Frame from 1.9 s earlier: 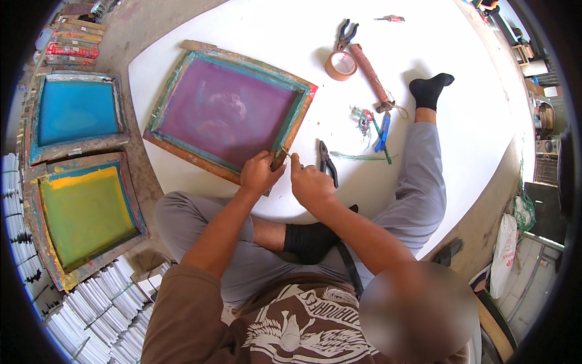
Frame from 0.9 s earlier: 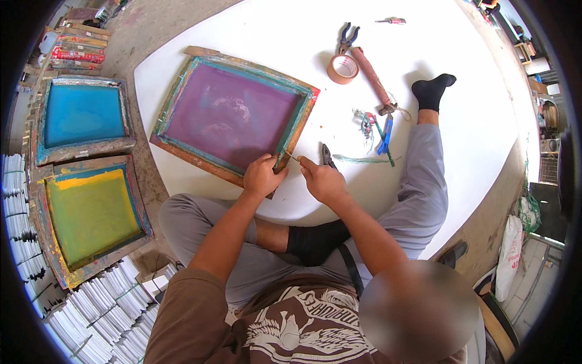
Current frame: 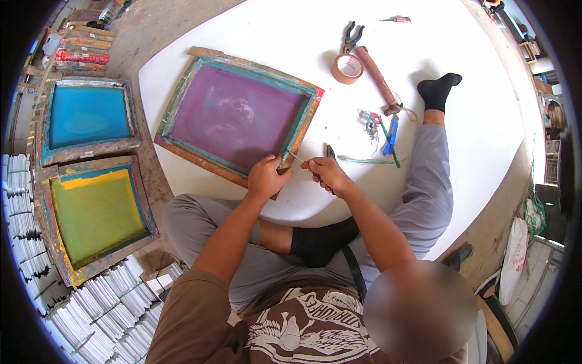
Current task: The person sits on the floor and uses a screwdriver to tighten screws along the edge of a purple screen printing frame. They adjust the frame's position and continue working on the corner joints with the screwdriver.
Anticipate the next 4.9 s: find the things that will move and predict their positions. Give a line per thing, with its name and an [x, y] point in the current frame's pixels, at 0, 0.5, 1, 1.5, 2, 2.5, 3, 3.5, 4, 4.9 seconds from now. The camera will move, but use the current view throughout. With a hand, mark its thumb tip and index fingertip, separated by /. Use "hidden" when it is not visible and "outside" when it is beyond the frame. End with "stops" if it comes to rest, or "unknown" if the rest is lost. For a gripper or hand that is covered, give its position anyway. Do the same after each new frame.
wooden screen printing frame with purple mesh: [238, 116] [238, 116] [238, 116] [238, 116] [238, 116] [238, 115] [238, 115] [237, 115] [237, 116] [246, 125]
left hand: [291, 169]/[282, 157] [294, 164]/[280, 151] [296, 164]/[285, 155] [295, 166]/[286, 160] [295, 164]/[286, 156] [294, 165]/[286, 155] [294, 164]/[285, 153] [295, 164]/[286, 153] [295, 164]/[286, 155] [305, 175]/[297, 161]
right hand: [310, 162]/[303, 168] [311, 169]/[311, 161] [310, 169]/[309, 162] [308, 172]/[310, 171] [305, 166]/[303, 166] [305, 170]/[306, 172] [307, 165]/[307, 174] [311, 164]/[311, 159] [312, 169]/[310, 169] [321, 180]/[319, 167]

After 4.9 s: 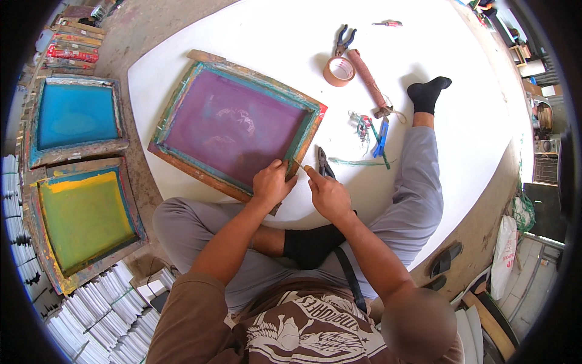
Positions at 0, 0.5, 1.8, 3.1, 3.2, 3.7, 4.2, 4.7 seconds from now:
right hand: [312, 182]/[310, 169] [313, 183]/[310, 170] [304, 178]/[302, 165] [313, 169]/[315, 167] [313, 168]/[314, 170] [315, 179]/[313, 167] [314, 180]/[309, 166] [308, 185]/[306, 170]

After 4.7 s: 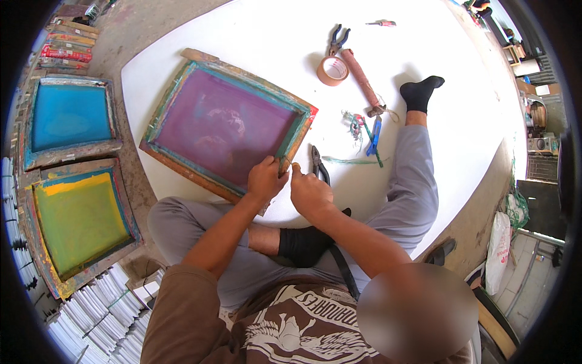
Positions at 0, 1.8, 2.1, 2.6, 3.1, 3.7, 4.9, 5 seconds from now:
screwdriver with yellowish handle: [297, 170] [302, 163] [303, 163] [301, 162] [302, 163] [300, 164] [305, 162] [306, 162]
right hand: [301, 183]/[299, 169] [306, 173]/[302, 162] [306, 173]/[303, 162] [304, 174]/[300, 159] [302, 171]/[298, 158] [301, 176]/[299, 160] [307, 172]/[304, 159] [307, 172]/[304, 159]

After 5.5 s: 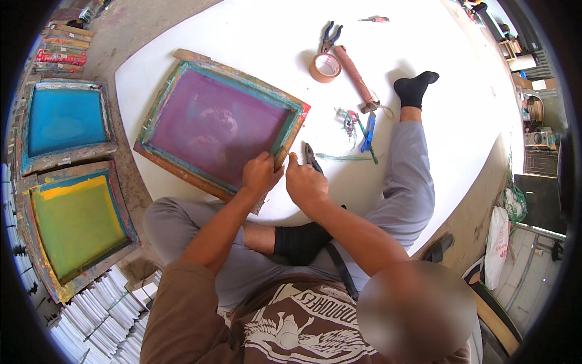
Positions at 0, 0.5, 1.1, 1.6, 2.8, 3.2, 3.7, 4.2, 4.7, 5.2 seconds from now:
left hand: [281, 167]/[271, 165] [280, 167]/[270, 163] [282, 167]/[271, 161] [282, 167]/[272, 159] [281, 168]/[272, 159] [282, 167]/[272, 160] [281, 168]/[272, 160] [284, 164]/[270, 153] [285, 166]/[272, 159] [281, 168]/[272, 164]

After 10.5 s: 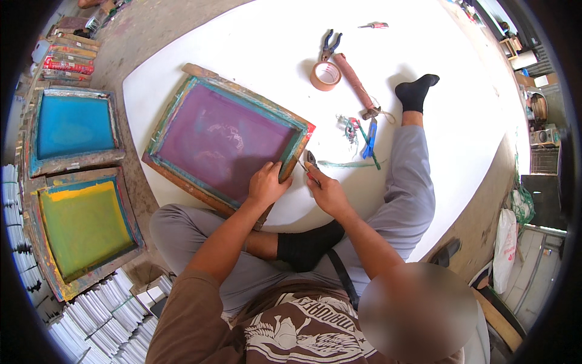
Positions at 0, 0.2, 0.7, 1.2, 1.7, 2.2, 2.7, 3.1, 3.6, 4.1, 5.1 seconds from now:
left hand: [290, 177]/[280, 162] [291, 178]/[280, 163] [291, 178]/[281, 166] [289, 177]/[282, 169] [289, 177]/[282, 167] [289, 177]/[281, 166] [289, 177]/[281, 165] [289, 177]/[279, 165] [285, 177]/[277, 164] [293, 165]/[280, 158] [292, 170]/[283, 166]

